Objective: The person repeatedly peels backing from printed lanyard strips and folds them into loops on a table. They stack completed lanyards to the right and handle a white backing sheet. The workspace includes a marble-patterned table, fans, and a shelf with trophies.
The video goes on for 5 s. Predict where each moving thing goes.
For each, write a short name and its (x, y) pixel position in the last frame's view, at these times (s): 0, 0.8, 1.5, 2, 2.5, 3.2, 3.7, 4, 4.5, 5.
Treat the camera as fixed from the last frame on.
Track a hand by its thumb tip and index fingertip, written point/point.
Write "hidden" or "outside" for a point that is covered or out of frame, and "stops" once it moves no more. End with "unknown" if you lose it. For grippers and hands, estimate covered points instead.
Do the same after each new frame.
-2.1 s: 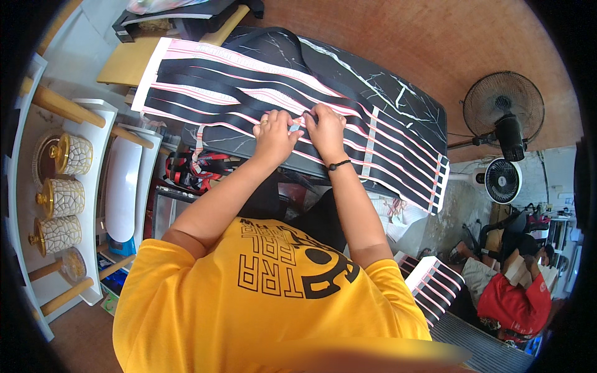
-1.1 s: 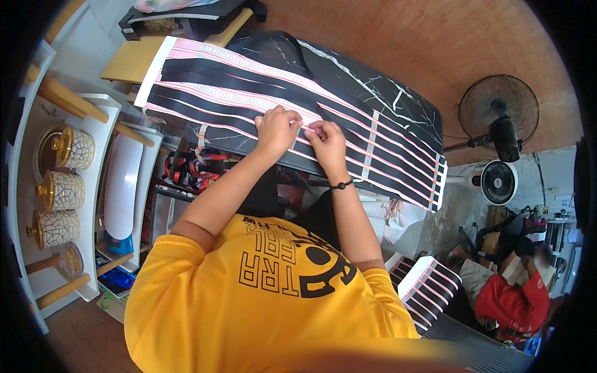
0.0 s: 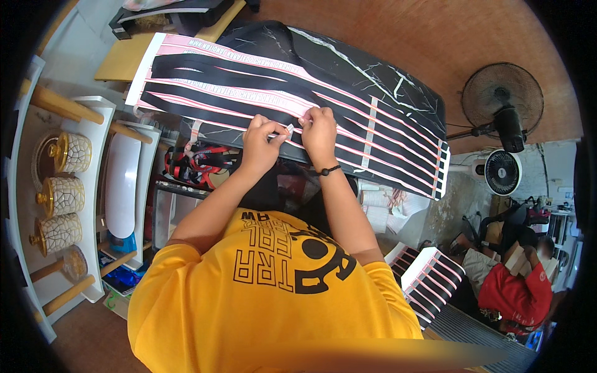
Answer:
pink printed sheet with black lanyard straps: (297, 101) (297, 101) (297, 101) (297, 101) (300, 110) (301, 110) (320, 113) stops
pink-striped tape strip: (289, 132) (276, 148) (275, 164) (278, 144) stops
left hand: (286, 138)/(283, 133) (274, 152)/(272, 149) (267, 179)/(267, 176) (243, 183)/(241, 175) (333, 109)/(332, 88) (329, 95)/(331, 81) (356, 94)/(351, 90) (356, 93)/(351, 90) (347, 80)/(350, 76) (347, 93)/(353, 89)
right hand: (302, 119)/(309, 117) (290, 133)/(294, 131) (292, 128)/(298, 129) (290, 132)/(296, 126) (376, 113)/(379, 110) (350, 100)/(362, 97) (350, 99)/(361, 98) (349, 101)/(357, 100) (344, 108)/(370, 86) (363, 107)/(379, 100)

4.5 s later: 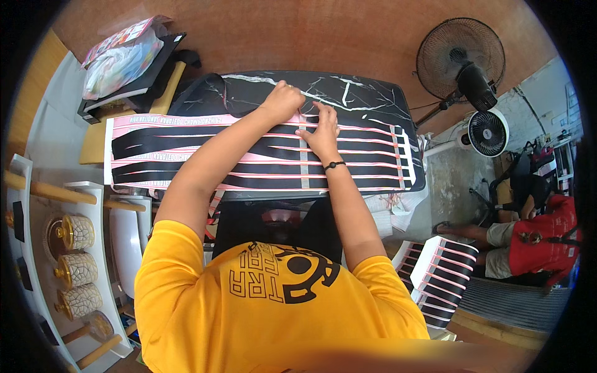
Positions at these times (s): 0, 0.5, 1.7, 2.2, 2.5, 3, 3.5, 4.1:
pink-striped tape strip: (304, 152) (305, 158) (310, 166) (300, 158) (299, 158) (299, 155) (299, 158) (293, 170)
left hand: (294, 107)/(295, 101) (297, 119)/(301, 113) (294, 149)/(292, 149) (282, 152)/(282, 147) (282, 154)/(280, 152) (281, 158)/(280, 158) (270, 169)/(267, 169) (269, 195)/(267, 195)
right hand: (299, 134)/(315, 104) (317, 126)/(329, 114) (309, 122)/(312, 121) (310, 136)/(311, 126) (306, 140)/(308, 135) (306, 138)/(309, 136) (308, 136)/(309, 132) (309, 141)/(312, 139)

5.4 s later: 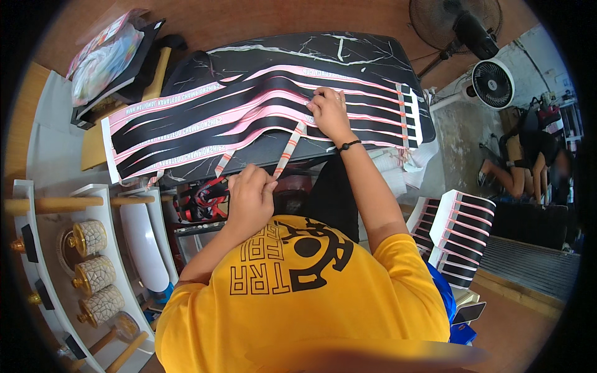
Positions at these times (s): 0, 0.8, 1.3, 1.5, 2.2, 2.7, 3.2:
pink printed sheet with black lanyard straps: (269, 108) (262, 107) (264, 108) (267, 106) (283, 104) (255, 112) (246, 121)
pink-striped tape strip: (290, 147) (293, 157) (297, 176) (299, 167) (316, 149) stops
left hand: (272, 183)/(269, 182) (275, 189)/(272, 189) (284, 221)/(280, 219) (285, 207)/(286, 205) (316, 159)/(320, 149) (148, 155)/(125, 171) (102, 163)/(100, 168)
right hand: (306, 107)/(311, 106) (314, 121)/(317, 114) (311, 119)/(315, 114) (310, 119)/(314, 115) (394, 90)/(397, 87) (400, 88)/(404, 85) (390, 92)/(394, 88)

